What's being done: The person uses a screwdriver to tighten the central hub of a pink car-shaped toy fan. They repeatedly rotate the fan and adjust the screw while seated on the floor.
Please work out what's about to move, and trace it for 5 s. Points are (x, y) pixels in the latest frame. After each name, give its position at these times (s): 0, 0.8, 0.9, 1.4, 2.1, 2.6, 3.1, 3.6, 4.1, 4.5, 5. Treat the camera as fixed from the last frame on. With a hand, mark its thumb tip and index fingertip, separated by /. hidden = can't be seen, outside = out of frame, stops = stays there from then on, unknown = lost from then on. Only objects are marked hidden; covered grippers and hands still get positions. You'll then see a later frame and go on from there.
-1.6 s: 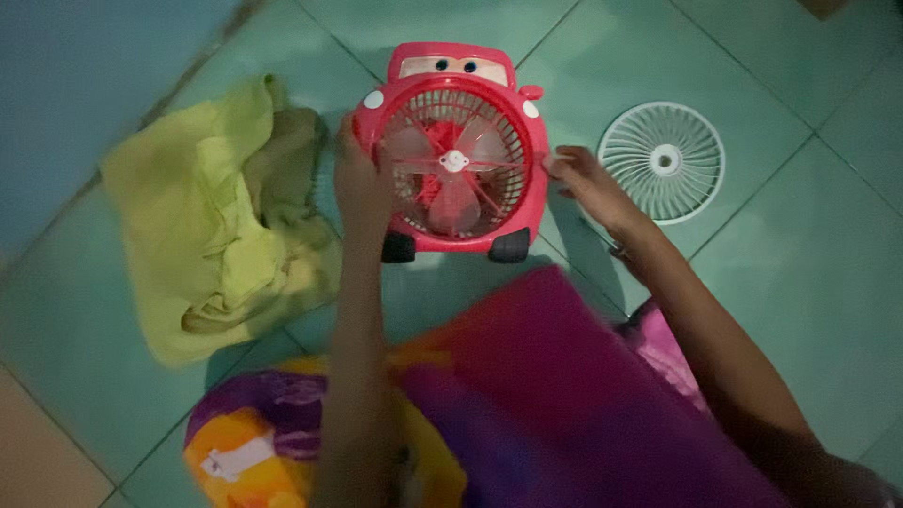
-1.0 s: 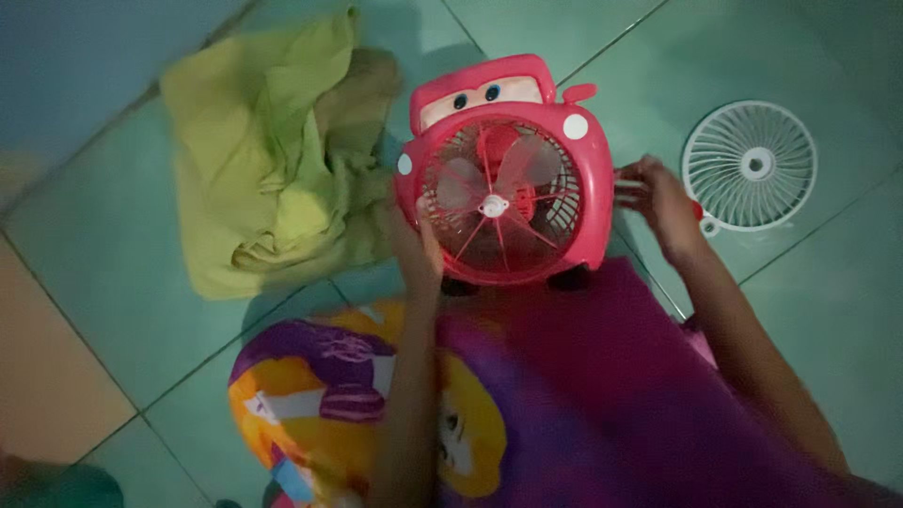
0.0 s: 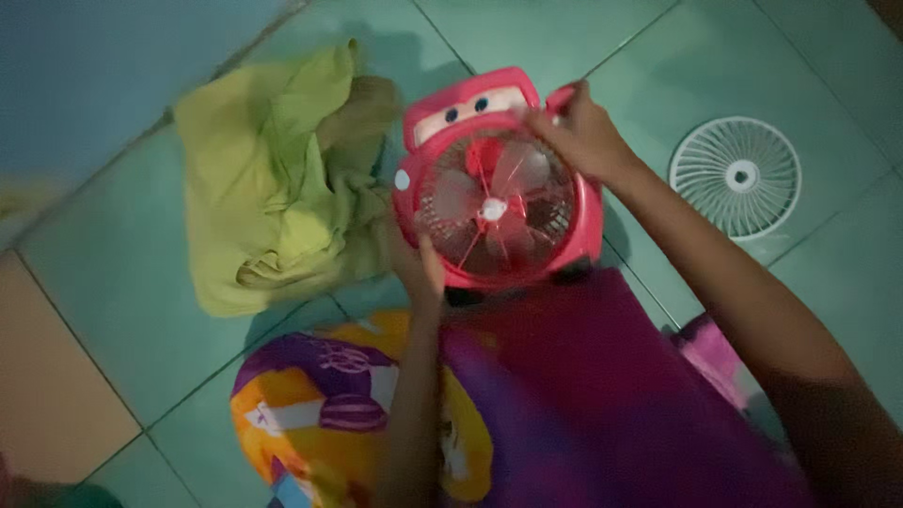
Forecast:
pink car-shaped toy fan: (497, 195) (561, 187) (564, 193) (567, 190) (548, 187) (518, 157) stops
bundled gray power cord: hidden hidden hidden hidden (427, 240) (427, 247) (449, 266) (466, 281) (483, 282) (484, 273) (491, 269)
left hand: (418, 215)/(386, 195) (563, 222)/(539, 164) (510, 189)/(520, 168) (520, 160)/(524, 128) (420, 244)/(407, 234) (412, 252)/(421, 261) (419, 248)/(428, 235) (450, 262)/(468, 251) (488, 276)/(454, 238) (490, 269)/(467, 241) (477, 259)/(474, 243)
right hand: (521, 112)/(562, 96) (614, 76)/(612, 78) (627, 80)/(619, 84) (660, 77)/(644, 91) (581, 65)/(594, 75) (533, 110)/(554, 59) (502, 276)/(492, 262) (495, 271)/(498, 249) (506, 268)/(503, 249) (503, 272)/(500, 241) (512, 253)/(513, 246)

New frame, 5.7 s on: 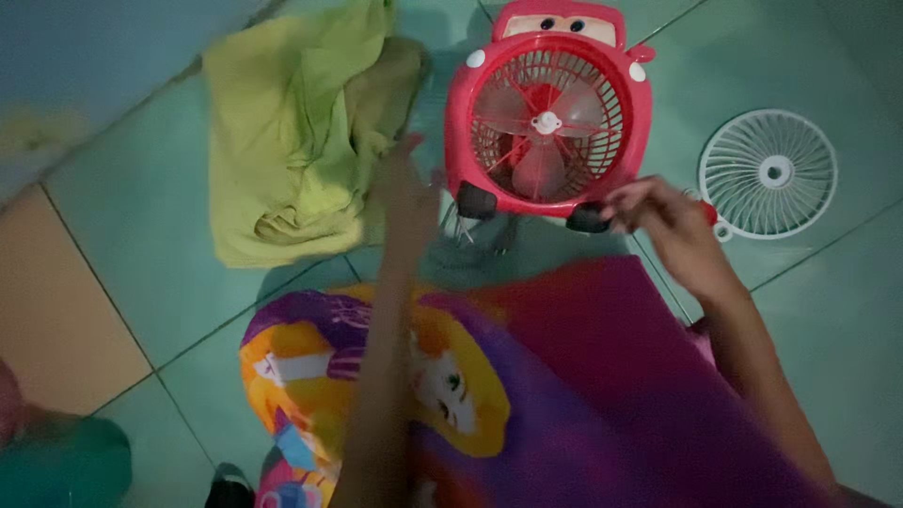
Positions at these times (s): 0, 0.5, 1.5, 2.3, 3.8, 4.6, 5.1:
pink car-shaped toy fan: (549, 119) (553, 116) (546, 137) (559, 137) stops
screwdriver with black and orange handle: (712, 263) (712, 263) (709, 256) (707, 231) (710, 138) (629, 93) (605, 102)
left hand: (438, 168)/(415, 134) (522, 168)/(512, 112) (514, 194)/(508, 136) (569, 194)/(557, 156) (566, 171)/(586, 166) (519, 152)/(480, 102) (520, 148)/(469, 105)
right hand: (627, 201)/(612, 195) (593, 185)/(623, 128) (702, 281)/(731, 261) (686, 211)/(685, 237) (790, 109)/(729, 141) (606, 91)/(637, 85) (573, 118)/(598, 97)

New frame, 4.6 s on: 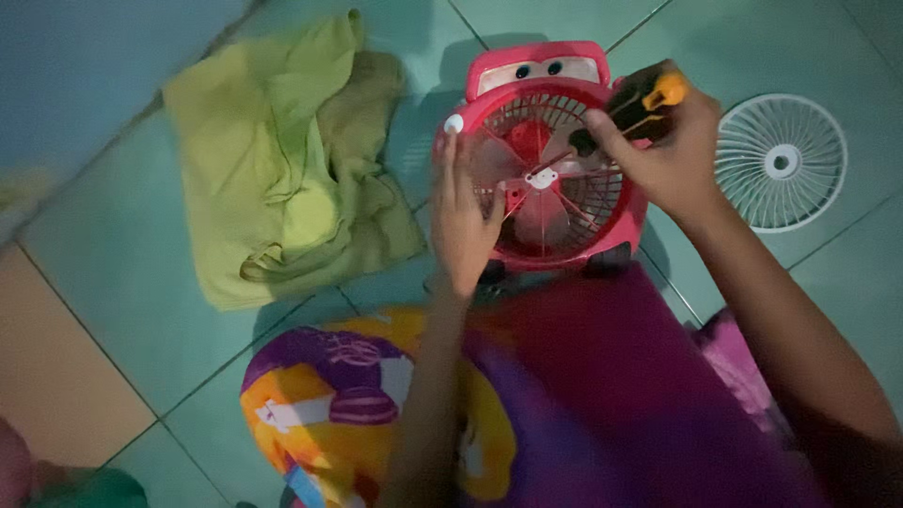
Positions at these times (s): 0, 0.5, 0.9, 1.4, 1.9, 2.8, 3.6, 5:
pink car-shaped toy fan: (542, 169) (545, 169) (543, 170) (544, 170) (540, 173) (537, 179) (543, 186) (551, 188)
screwdriver with black and orange handle: (618, 121) (593, 137) (581, 141) (578, 139) (552, 160) (560, 187) (573, 184) (571, 184)
left hand: (505, 179)/(459, 132) (505, 177)/(448, 135) (485, 173)/(447, 132) (465, 178)/(449, 137) (464, 189)/(452, 142) (463, 195)/(451, 149) (464, 197)/(429, 162) (472, 197)/(452, 169)
right hand: (592, 117)/(625, 107) (559, 150)/(585, 126) (544, 165)/(563, 144) (544, 166)/(589, 111) (540, 131)/(584, 109) (537, 192)/(551, 155) (566, 198)/(569, 167) (553, 196)/(559, 175)

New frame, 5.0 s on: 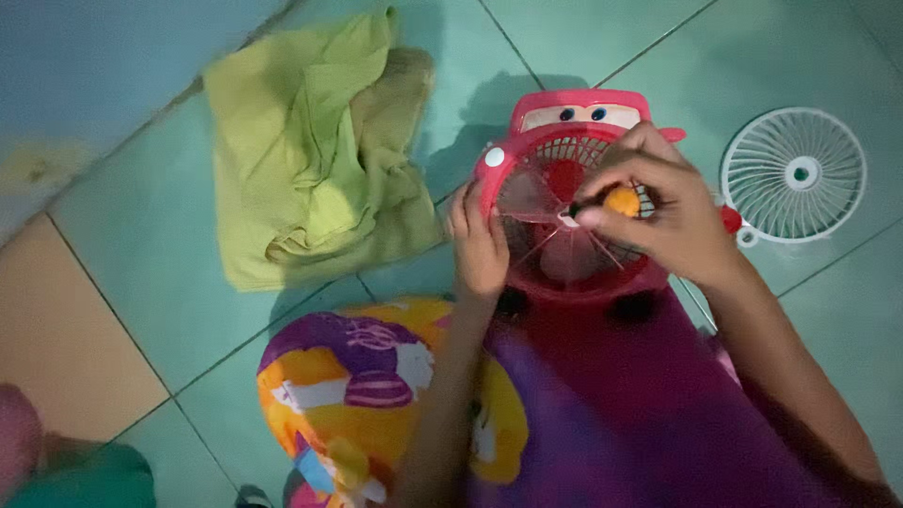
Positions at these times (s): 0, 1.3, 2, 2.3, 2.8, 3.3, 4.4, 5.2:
screwdriver with black and orange handle: (602, 206) (586, 181) (588, 197) (601, 202) (596, 192) (599, 198) (616, 206) (624, 215)
left hand: (495, 207)/(476, 178) (488, 206)/(460, 185) (487, 209)/(447, 194) (490, 208)/(473, 186) (488, 207)/(449, 193) (486, 212)/(465, 190) (489, 207)/(443, 191) (489, 207)/(438, 184)
right hand: (584, 216)/(590, 195) (595, 203)/(594, 154) (581, 222)/(604, 157) (627, 194)/(604, 207) (595, 203)/(605, 165) (569, 207)/(575, 186) (666, 225)/(620, 210) (644, 223)/(641, 193)

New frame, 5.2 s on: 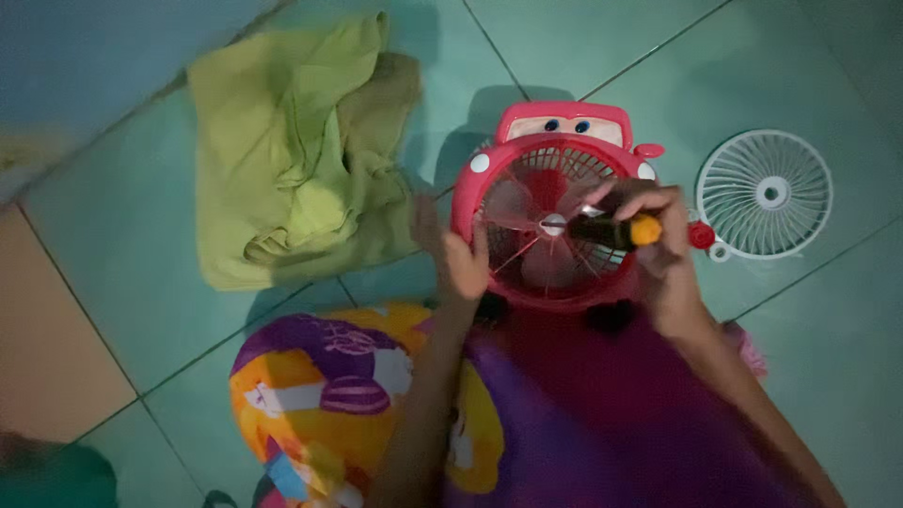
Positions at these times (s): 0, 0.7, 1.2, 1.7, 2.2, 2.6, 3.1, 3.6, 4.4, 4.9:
pink car-shaped toy fan: (557, 213) (553, 212) (552, 213) (552, 214) (553, 214) (556, 214) (554, 212) (550, 215) (529, 196) (535, 204)
screwdriver with black and orange handle: (610, 230) (589, 238) (583, 211) (587, 205) (580, 210) (583, 212) (577, 214) (579, 221) (526, 186) (533, 205)
left hand: (478, 218)/(428, 195) (474, 218)/(458, 194) (474, 217)/(457, 192) (475, 219)/(462, 192) (476, 219)/(430, 197) (477, 219)/(460, 197) (475, 217)/(435, 199) (472, 220)/(454, 195) (496, 219)/(459, 183) (483, 209)/(433, 185)
right hand: (629, 239)/(625, 209) (581, 265)/(617, 217) (559, 219)/(566, 205) (598, 197)/(594, 183) (571, 225)/(604, 172) (576, 214)/(577, 176) (578, 233)/(577, 197) (570, 241)/(569, 202) (539, 207)/(477, 149) (519, 224)/(505, 162)

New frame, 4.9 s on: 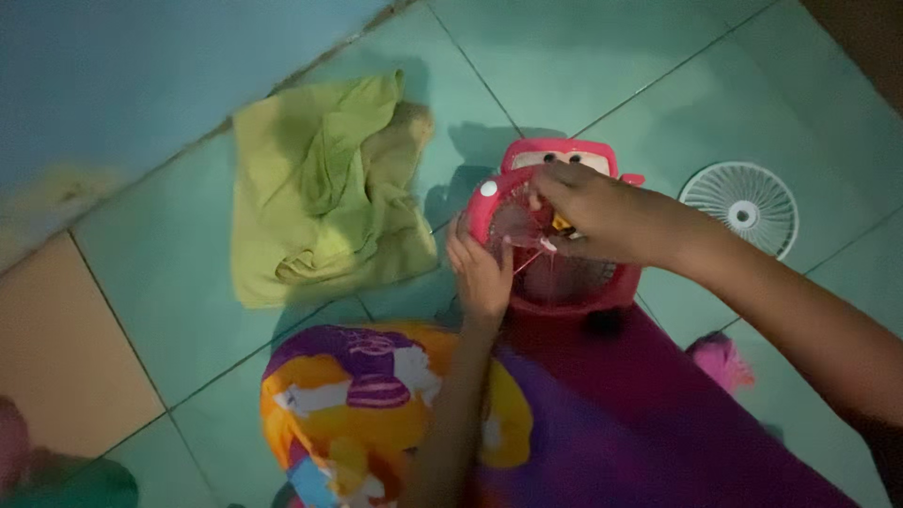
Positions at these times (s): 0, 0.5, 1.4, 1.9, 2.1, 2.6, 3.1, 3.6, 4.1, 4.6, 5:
screwdriver with black and orange handle: (562, 223) (563, 222) (562, 227) (571, 218) (571, 211) (560, 216) (572, 208) (573, 211) (577, 207) (564, 230) (570, 227)
right hand: (549, 240)/(537, 186) (558, 224)/(568, 181) (569, 243)/(562, 198) (545, 224)/(578, 200) (543, 221)/(593, 205) (538, 205)/(563, 183) (553, 222)/(623, 221) (550, 219)/(582, 180) (556, 228)/(588, 185) (561, 255)/(549, 205) (545, 237)/(555, 190)

